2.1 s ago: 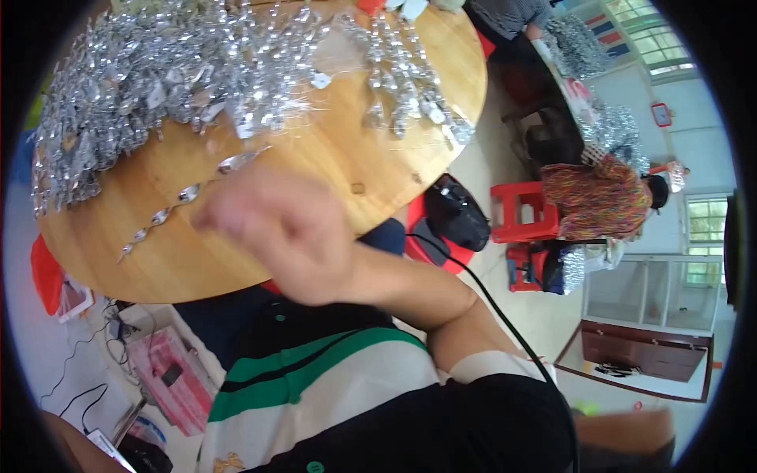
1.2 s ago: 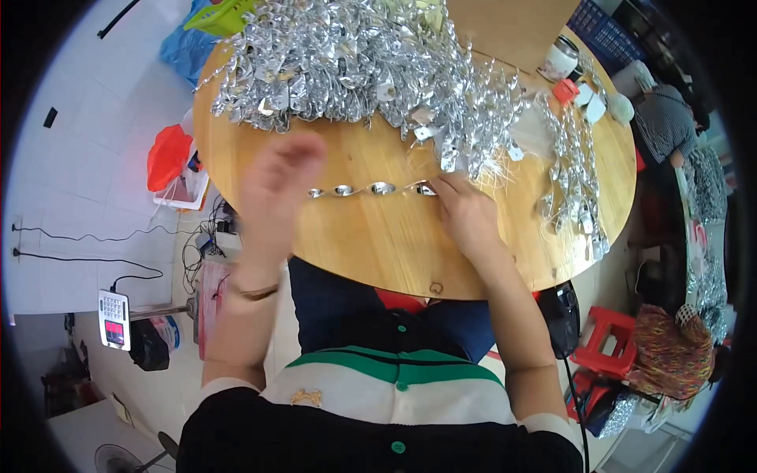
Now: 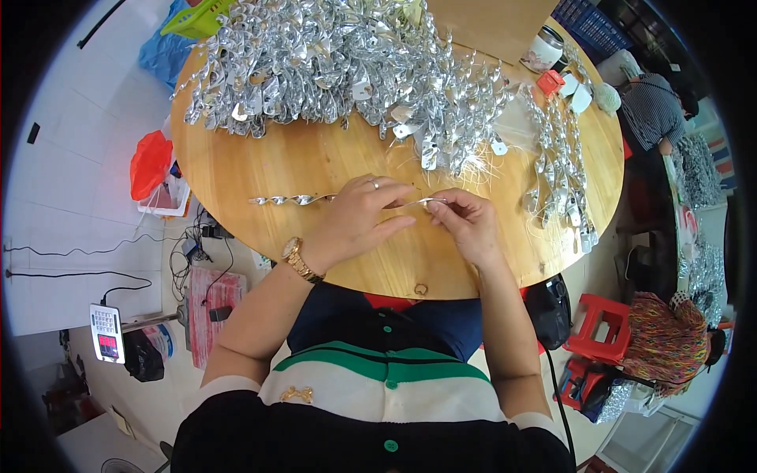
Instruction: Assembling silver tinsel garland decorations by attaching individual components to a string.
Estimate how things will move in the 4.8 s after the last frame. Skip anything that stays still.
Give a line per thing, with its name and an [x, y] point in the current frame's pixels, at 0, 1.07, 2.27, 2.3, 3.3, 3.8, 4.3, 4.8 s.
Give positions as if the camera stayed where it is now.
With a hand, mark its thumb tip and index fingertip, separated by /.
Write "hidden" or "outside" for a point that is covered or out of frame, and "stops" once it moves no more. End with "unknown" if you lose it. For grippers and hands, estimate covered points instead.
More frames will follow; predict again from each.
twisted silver spiral ornament: [329, 199] [316, 199] [310, 199] [308, 199] [334, 191] [310, 195] [326, 194] [324, 199]
thin pale string: [420, 201] [415, 194] [427, 184] [428, 185] [421, 204] [407, 228] [444, 195] [447, 198]
left hand: [405, 213]/[410, 193] [407, 185]/[400, 186] [409, 180]/[411, 179] [408, 180]/[410, 178] [404, 196]/[400, 201] [392, 172]/[396, 167] [414, 187]/[430, 189] [435, 206]/[444, 197]
right hand: [433, 206]/[429, 200] [439, 217]/[443, 204] [444, 199]/[441, 198] [445, 200]/[442, 199] [430, 205]/[427, 204] [426, 234]/[426, 231] [455, 214]/[454, 204] [453, 209]/[454, 194]

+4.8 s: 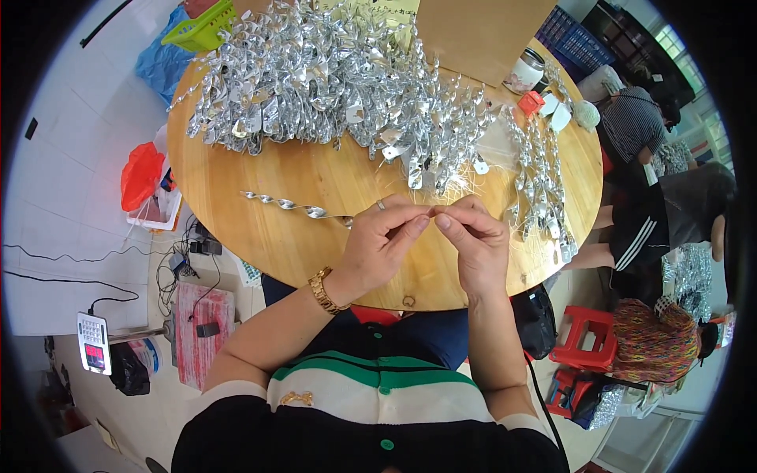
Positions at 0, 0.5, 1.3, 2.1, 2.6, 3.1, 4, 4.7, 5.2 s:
twisted silver spiral ornament: [319, 213] [320, 216] [320, 220] [315, 222] [312, 219] [307, 222] [294, 225] [298, 235] [473, 67]
thin pale string: [432, 213] [431, 220] [432, 228] [431, 230] [437, 226] [390, 228] [412, 232] [443, 219] hidden
left hand: [421, 221]/[430, 212] [427, 230]/[432, 222] [425, 236]/[426, 236] [424, 239]/[426, 242] [426, 236]/[430, 243] [387, 210]/[399, 209] [404, 235]/[407, 232] [406, 244]/[403, 242] [440, 308]/[448, 302]
right hand: [438, 223]/[439, 210] [437, 226]/[437, 213] [439, 235]/[435, 221] [438, 238]/[434, 225] [443, 229]/[441, 228] [403, 249]/[402, 247] [430, 220]/[423, 211] [482, 199]/[479, 198] [514, 194]/[514, 179]

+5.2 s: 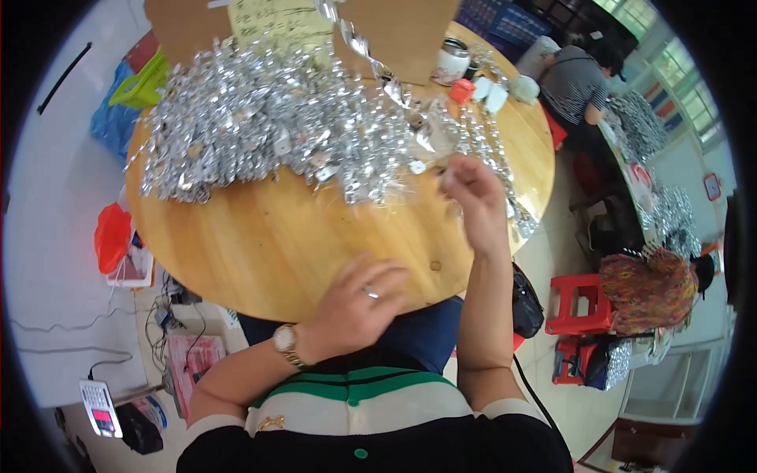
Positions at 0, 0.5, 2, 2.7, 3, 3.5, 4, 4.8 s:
twisted silver spiral ornament: [381, 73] [503, 180] hidden hidden hidden hidden hidden hidden
twisted silver spiral ornament: hidden hidden [325, 243] [340, 248] [344, 250] stops
thin pale string: hidden hidden [386, 207] [361, 240] [353, 248] stops
left hand: [396, 312]/[402, 305] [357, 294]/[359, 288] [329, 256]/[336, 243] [341, 258]/[345, 233] [347, 263]/[349, 233] [347, 264]/[352, 242] [346, 261]/[353, 241] [343, 256]/[351, 240]
right hand: [447, 186]/[443, 170] [445, 171]/[452, 151] [395, 213]/[392, 210] [372, 243]/[372, 238] [360, 249]/[353, 231] stops

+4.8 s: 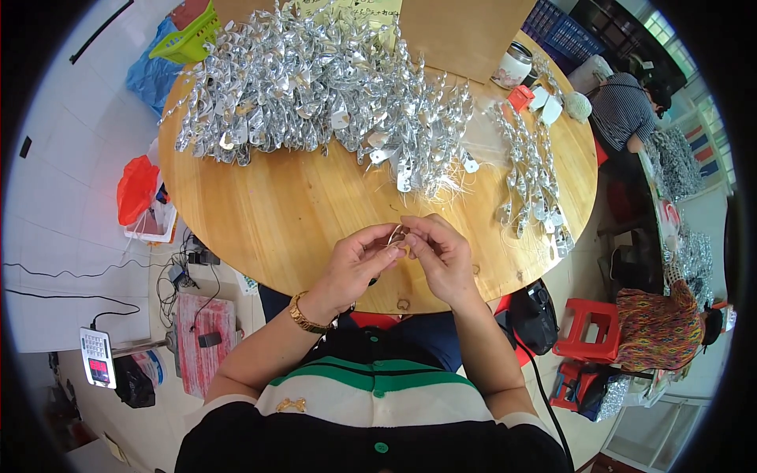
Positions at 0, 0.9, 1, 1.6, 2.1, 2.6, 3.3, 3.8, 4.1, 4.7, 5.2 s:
twisted silver spiral ornament: [394, 238] [360, 286] [328, 285] hidden hidden [338, 296] [351, 303] [355, 304] [338, 318] [307, 341] [303, 350]
thin pale string: [399, 242] [392, 252] [383, 247] [394, 246] [412, 241] [404, 252] [404, 257] [411, 252] [394, 242] [400, 250] [390, 255]
left hand: [389, 244]/[399, 229] [372, 246]/[378, 246] [340, 243]/[345, 244] [369, 253]/[371, 253] [360, 247]/[362, 248] [363, 247]/[366, 246] [397, 257]/[386, 239] [397, 254]/[402, 251] [362, 235]/[378, 234] [390, 285]/[402, 260] [380, 251]/[381, 247]
right hand: [410, 239]/[404, 221] [411, 257]/[406, 244] [426, 250]/[421, 242] [422, 247]/[420, 242] [455, 237]/[454, 229] [436, 259]/[434, 251] [411, 264]/[409, 256] [418, 247]/[418, 244] [420, 241]/[416, 243] [408, 232]/[400, 237] [402, 236]/[393, 240]

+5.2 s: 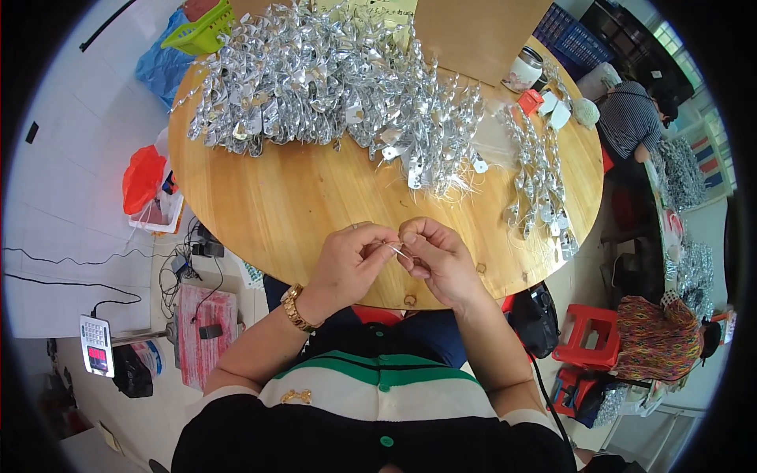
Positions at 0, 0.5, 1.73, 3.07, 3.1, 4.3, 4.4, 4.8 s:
twisted silver spiral ornament: [307, 343] [330, 317] [550, 198] hidden hidden hidden hidden hidden
twisted silver spiral ornament: hidden hidden hidden [332, 284] [335, 287] [360, 287] stops
thin pale string: hidden hidden hidden [435, 201] [436, 199] [397, 247] stops
left hand: [389, 245]/[390, 241] [397, 246]/[403, 245] [368, 255]/[366, 239] [354, 227]/[368, 222] [357, 232]/[371, 226] [388, 255]/[394, 230] stops
right hand: [411, 231]/[403, 235] [405, 251]/[399, 238] [570, 199]/[590, 191] [443, 204]/[444, 204] [443, 204]/[444, 204] [408, 249]/[406, 230] [409, 248]/[407, 229] [404, 250]/[399, 229]

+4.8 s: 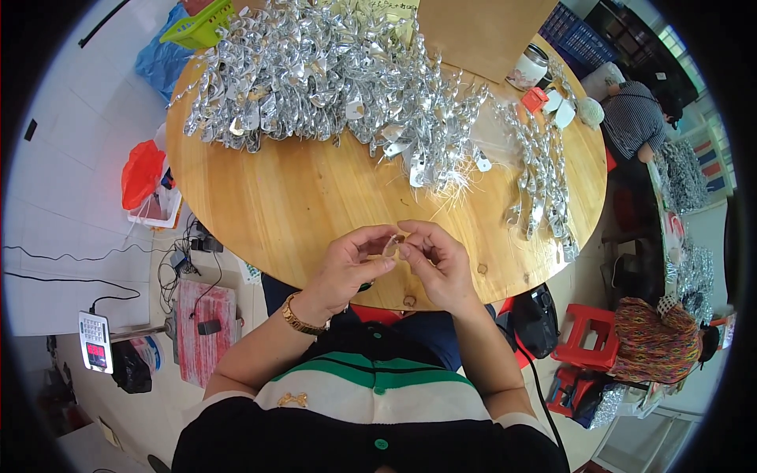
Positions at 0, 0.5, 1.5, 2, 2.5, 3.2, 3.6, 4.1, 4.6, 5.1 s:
twisted silver spiral ornament: [364, 286] [366, 286] [302, 320] [306, 320] [333, 298] hidden hidden [308, 331] [307, 328] hidden
thin pale string: [396, 248] [392, 255] [419, 237] [421, 246] [400, 248] [397, 251] [396, 237] [399, 254] [399, 251] [397, 245]
left hand: [390, 257]/[396, 231] [380, 246]/[388, 247] [351, 244]/[351, 246] [358, 244]/[358, 247] [361, 238]/[362, 238] [392, 254]/[389, 231] [362, 232]/[384, 238] [392, 274]/[401, 255] [386, 253]/[387, 250] [389, 253]/[391, 248]
right hand: [404, 250]/[400, 229] [398, 258]/[392, 242] [461, 233]/[462, 229] [488, 241]/[481, 238] [434, 248]/[435, 241] [404, 255]/[403, 249] [427, 231]/[426, 231] [406, 237]/[402, 241] [418, 233]/[409, 228] [411, 243]/[408, 237]

